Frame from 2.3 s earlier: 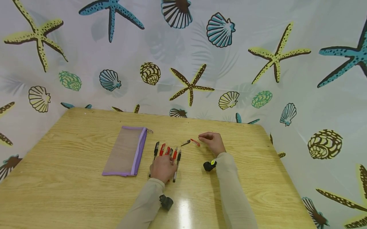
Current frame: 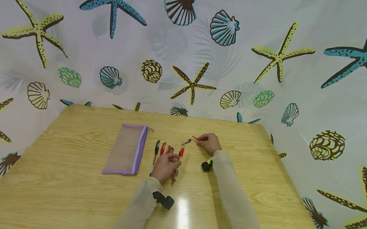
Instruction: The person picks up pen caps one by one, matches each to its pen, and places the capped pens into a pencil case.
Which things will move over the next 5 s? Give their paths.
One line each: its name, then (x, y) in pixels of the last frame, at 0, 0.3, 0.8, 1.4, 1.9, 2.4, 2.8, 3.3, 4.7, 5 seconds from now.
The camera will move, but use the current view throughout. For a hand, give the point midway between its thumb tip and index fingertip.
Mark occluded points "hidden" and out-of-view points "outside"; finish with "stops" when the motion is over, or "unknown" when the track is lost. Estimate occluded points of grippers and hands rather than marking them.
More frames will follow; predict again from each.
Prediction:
red pen cap: (197, 139) (197, 137) (196, 138) (194, 140) (193, 142) (191, 144) (190, 145) (188, 147) (186, 150) (186, 151)
right hand: (197, 140) (198, 139) (198, 137) (197, 138) (197, 137) (195, 138) (193, 139) (190, 140) (187, 143) (187, 144)

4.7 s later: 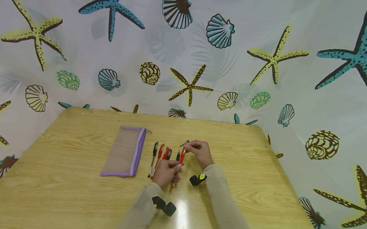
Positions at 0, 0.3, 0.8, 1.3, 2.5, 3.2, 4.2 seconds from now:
red pen: (178, 169) (180, 170) (180, 170) (180, 170) (175, 167) (172, 166) (168, 165)
red pen cap: (184, 151) (184, 152) (184, 152) (183, 152) (181, 150) (179, 150) (174, 150)
left hand: (183, 162) (184, 162) (185, 163) (185, 163) (180, 158) (177, 159) (173, 159)
right hand: (185, 144) (185, 145) (186, 146) (186, 145) (184, 142) (182, 143) (176, 144)

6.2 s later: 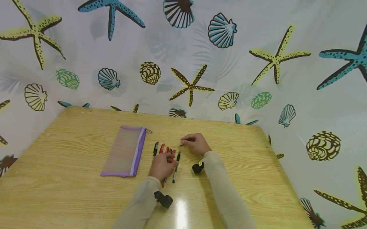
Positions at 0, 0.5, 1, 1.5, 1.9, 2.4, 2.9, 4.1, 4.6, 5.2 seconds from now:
left hand: (178, 157) (180, 158) (182, 163) (183, 163) (183, 168) (184, 168) (187, 164) (186, 160) (182, 159) (182, 159)
right hand: (182, 139) (187, 138) (190, 138) (190, 137) (189, 138) (188, 139) (187, 140) (187, 142) (188, 140) (193, 140)

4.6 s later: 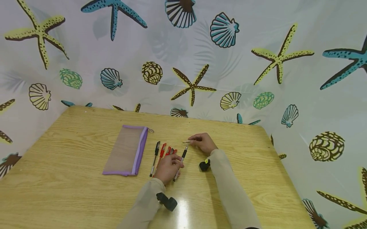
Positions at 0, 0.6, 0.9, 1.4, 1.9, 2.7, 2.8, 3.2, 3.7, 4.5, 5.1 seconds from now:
black pen cap: (188, 142) (191, 143) (191, 143) (192, 144) (191, 146) (189, 146) (189, 146) (188, 148) (186, 149) (187, 152) (185, 152)

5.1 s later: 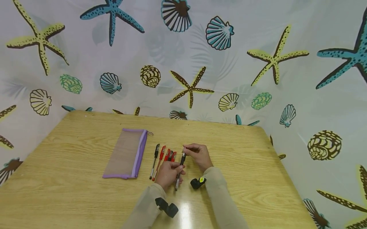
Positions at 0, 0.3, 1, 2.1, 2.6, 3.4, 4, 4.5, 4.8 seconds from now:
left hand: (185, 164) (183, 163) (181, 163) (181, 163) (179, 158) (169, 148) (154, 142) (146, 140) (144, 143)
right hand: (185, 146) (184, 147) (182, 148) (180, 148) (181, 148) (182, 147) (183, 150) (183, 154) (182, 155)

